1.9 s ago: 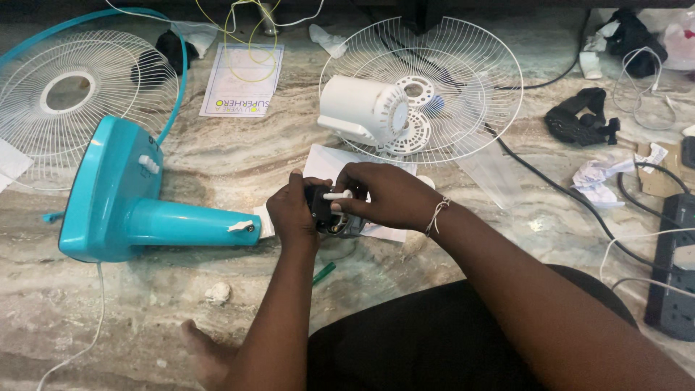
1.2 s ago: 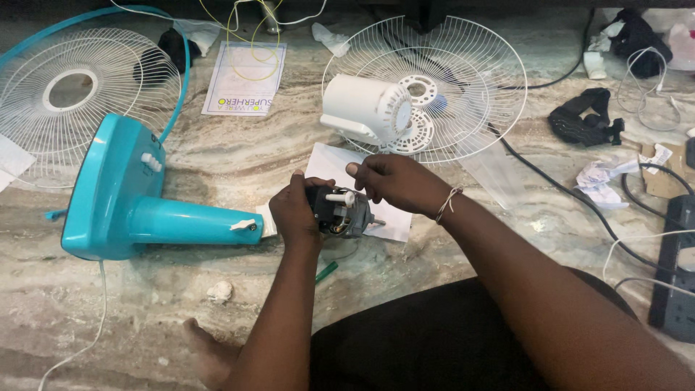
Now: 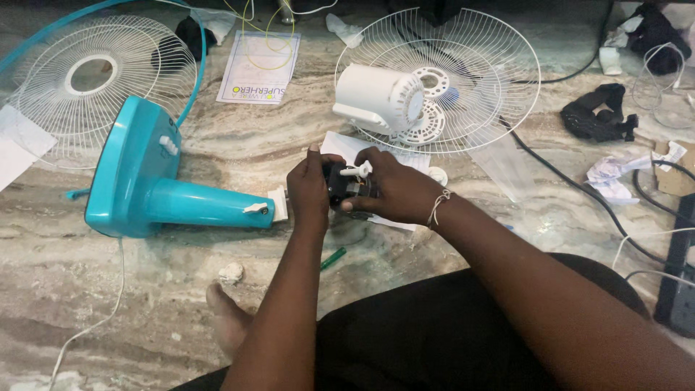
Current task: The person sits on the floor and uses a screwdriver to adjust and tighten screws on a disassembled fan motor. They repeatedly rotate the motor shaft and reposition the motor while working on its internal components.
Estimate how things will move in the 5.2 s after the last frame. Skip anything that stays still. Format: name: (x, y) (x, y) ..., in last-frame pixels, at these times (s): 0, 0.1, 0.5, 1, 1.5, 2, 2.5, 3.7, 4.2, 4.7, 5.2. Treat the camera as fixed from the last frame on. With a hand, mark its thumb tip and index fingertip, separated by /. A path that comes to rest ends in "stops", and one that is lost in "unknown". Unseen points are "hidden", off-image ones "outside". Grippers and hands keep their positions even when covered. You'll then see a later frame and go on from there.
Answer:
grey and black fan motor: (350, 191) (348, 191) (346, 191) (345, 188) (347, 185) (349, 180) (347, 182) (359, 184) stops
left hand: (313, 145)/(339, 161) (314, 147)/(339, 163) (310, 149)/(311, 155) (265, 285)/(258, 271) (252, 335)/(237, 296) (218, 353)/(217, 326) (181, 313)/(179, 306) (356, 138)/(359, 144) (355, 161)/(356, 135) (346, 174)/(344, 141) (347, 169)/(342, 146)
right hand: (352, 210)/(364, 164) (350, 196)/(358, 165) (349, 173)/(361, 167) (345, 163)/(357, 159) (349, 159)/(361, 157) (351, 153)/(363, 150) (349, 156)/(361, 153) (361, 154)/(365, 131) (378, 135)/(375, 133) (385, 147)/(379, 143) (432, 199)/(431, 195)

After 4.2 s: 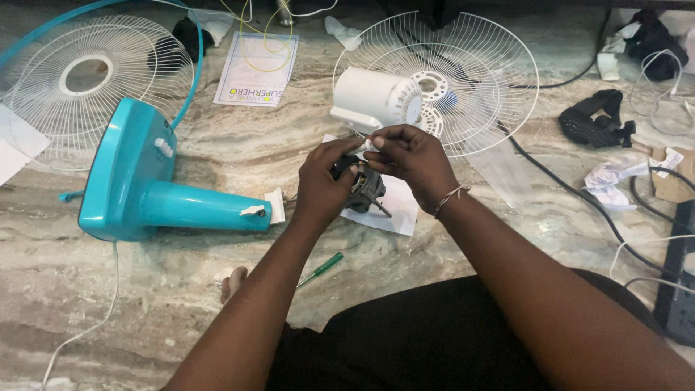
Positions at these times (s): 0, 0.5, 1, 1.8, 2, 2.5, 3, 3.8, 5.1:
left hand: (355, 167)/(357, 141) (346, 180)/(345, 147) (347, 175)/(343, 151) (342, 175)/(343, 160) (339, 175)/(341, 160) (343, 175)/(343, 163) (345, 170)/(344, 160) (347, 168)/(346, 155) (327, 178)/(321, 156)
right hand: (379, 141)/(376, 139) (386, 154)/(380, 149) (431, 205)/(430, 201) (394, 193)/(394, 193) (371, 177)/(370, 174) (356, 168)/(364, 160) (360, 171)/(364, 150) (362, 160)/(375, 151) (368, 152)/(380, 147)

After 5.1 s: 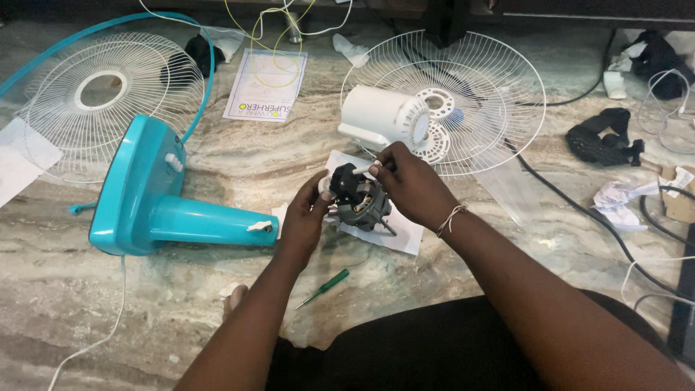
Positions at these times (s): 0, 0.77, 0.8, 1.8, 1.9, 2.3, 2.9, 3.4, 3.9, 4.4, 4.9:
grey and black fan motor: (358, 199) (350, 200) (349, 200) (346, 205) stops
left hand: (331, 195)/(325, 172) (317, 176)/(334, 174) (315, 175)/(333, 174) (340, 179)/(328, 175) stops
right hand: (372, 170)/(383, 164) (372, 173)/(380, 164) (372, 174)/(379, 164) (362, 169)/(369, 168) (361, 168)/(372, 173) (359, 170)/(374, 175) (361, 176)/(370, 168) (364, 178)/(369, 164) (363, 178)/(369, 163) (360, 168)/(372, 175) (359, 162)/(373, 184)

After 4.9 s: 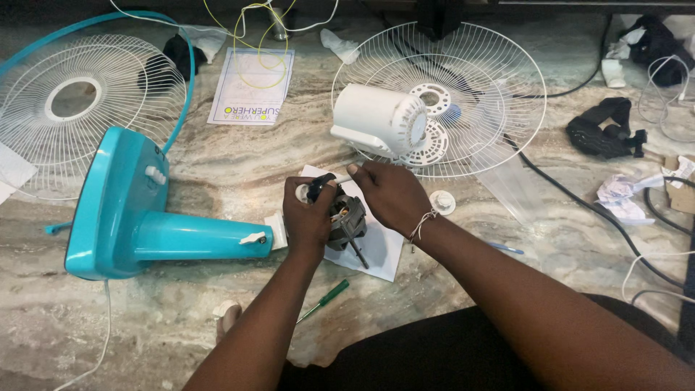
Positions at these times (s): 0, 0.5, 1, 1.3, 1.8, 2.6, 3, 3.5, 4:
grey and black fan motor: (341, 213) (342, 214) (340, 211) (339, 214) (330, 220) (323, 230) (325, 230) (335, 224) (343, 230)
green screwdriver: (325, 300) (325, 300) (321, 301) (334, 286) (362, 254) (354, 188) (363, 209) (374, 275) (374, 275)
left hand: (333, 183)/(317, 183) (335, 184)/(318, 183) (333, 184)/(315, 180) (332, 187)/(315, 182) (327, 197)/(308, 187) (295, 218)/(302, 191) (304, 211)/(305, 184) (323, 199)/(323, 182) (332, 193)/(332, 181)
right hand: (352, 167)/(368, 189) (352, 170)/(367, 188) (340, 308)/(342, 294) (323, 308)/(316, 301) (366, 244)/(364, 242) (351, 196)/(350, 200) (368, 215)/(362, 199) (356, 194)/(357, 190) (336, 209)/(355, 201)

